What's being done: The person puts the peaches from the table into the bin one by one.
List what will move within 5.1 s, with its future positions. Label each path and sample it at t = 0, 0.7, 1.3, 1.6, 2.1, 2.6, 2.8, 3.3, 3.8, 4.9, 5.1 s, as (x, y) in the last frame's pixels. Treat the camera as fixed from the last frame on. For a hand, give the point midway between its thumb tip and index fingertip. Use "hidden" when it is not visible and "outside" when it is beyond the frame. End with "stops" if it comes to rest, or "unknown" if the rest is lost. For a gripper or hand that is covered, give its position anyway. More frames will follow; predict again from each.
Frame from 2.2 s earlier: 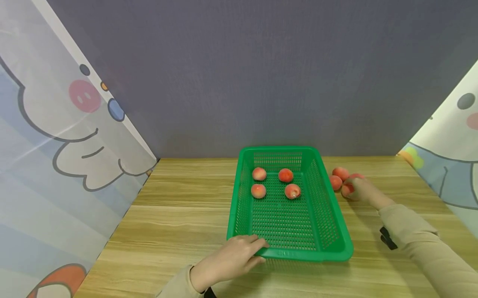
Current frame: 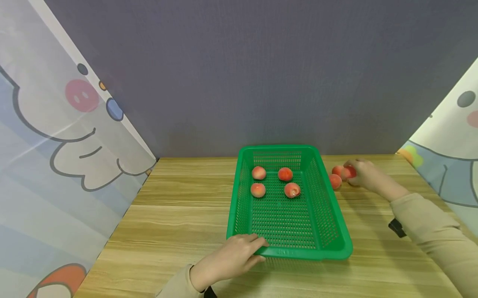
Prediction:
red-pink peach: (348, 173) (344, 166) (329, 160) (320, 159) (305, 158) (286, 161) (280, 163) (267, 172) (260, 182) (257, 199) (257, 200)
right hand: (353, 175) (345, 167) (331, 161) (321, 160) (306, 160) (286, 164) (279, 166) (264, 176) (256, 188) (256, 202) (254, 204)

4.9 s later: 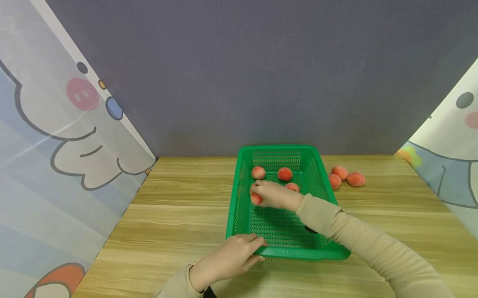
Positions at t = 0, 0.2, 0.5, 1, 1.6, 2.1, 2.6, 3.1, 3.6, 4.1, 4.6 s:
red-pink peach: (257, 199) (257, 200) (257, 202) (257, 208) stops
right hand: (256, 202) (254, 204) (255, 208) (256, 213) (254, 215) (254, 215) (254, 216) (252, 215) (249, 203) (255, 187) (270, 172)

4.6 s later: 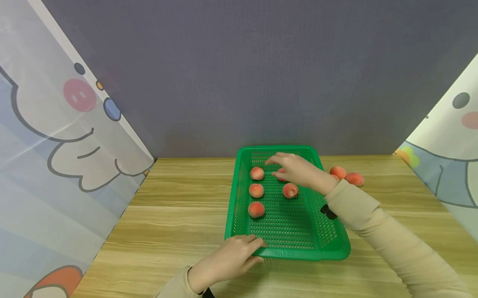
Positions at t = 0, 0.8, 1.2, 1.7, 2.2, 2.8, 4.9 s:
right hand: (269, 172) (304, 156) (321, 152) (336, 153) (345, 159) (348, 167) unknown

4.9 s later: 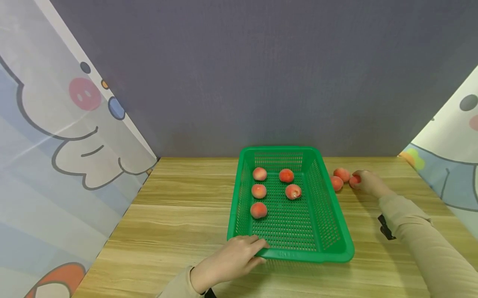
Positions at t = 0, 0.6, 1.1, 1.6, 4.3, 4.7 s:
red-pink peach: hidden hidden (360, 175) (360, 172) (308, 159) (295, 165)

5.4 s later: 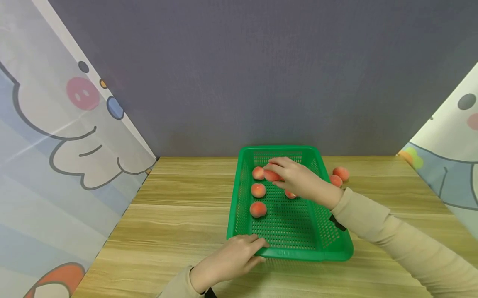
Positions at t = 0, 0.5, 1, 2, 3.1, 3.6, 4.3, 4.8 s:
red-pink peach: (273, 175) (262, 184) (257, 193) (254, 216) (255, 228) stops
right hand: (271, 179) (261, 189) (256, 200) (252, 223) (255, 242) stops

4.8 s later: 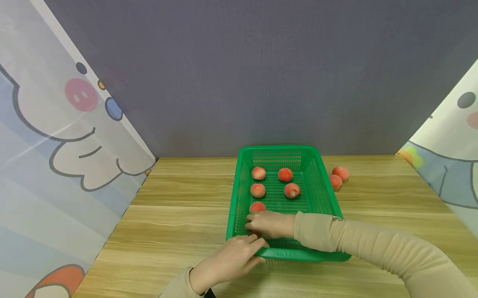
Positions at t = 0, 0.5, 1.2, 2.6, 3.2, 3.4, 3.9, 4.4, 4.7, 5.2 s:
right hand: (254, 243) (253, 242) (251, 221) (291, 167) (317, 153) (324, 151) (335, 154) (334, 167) (334, 172) (334, 176)

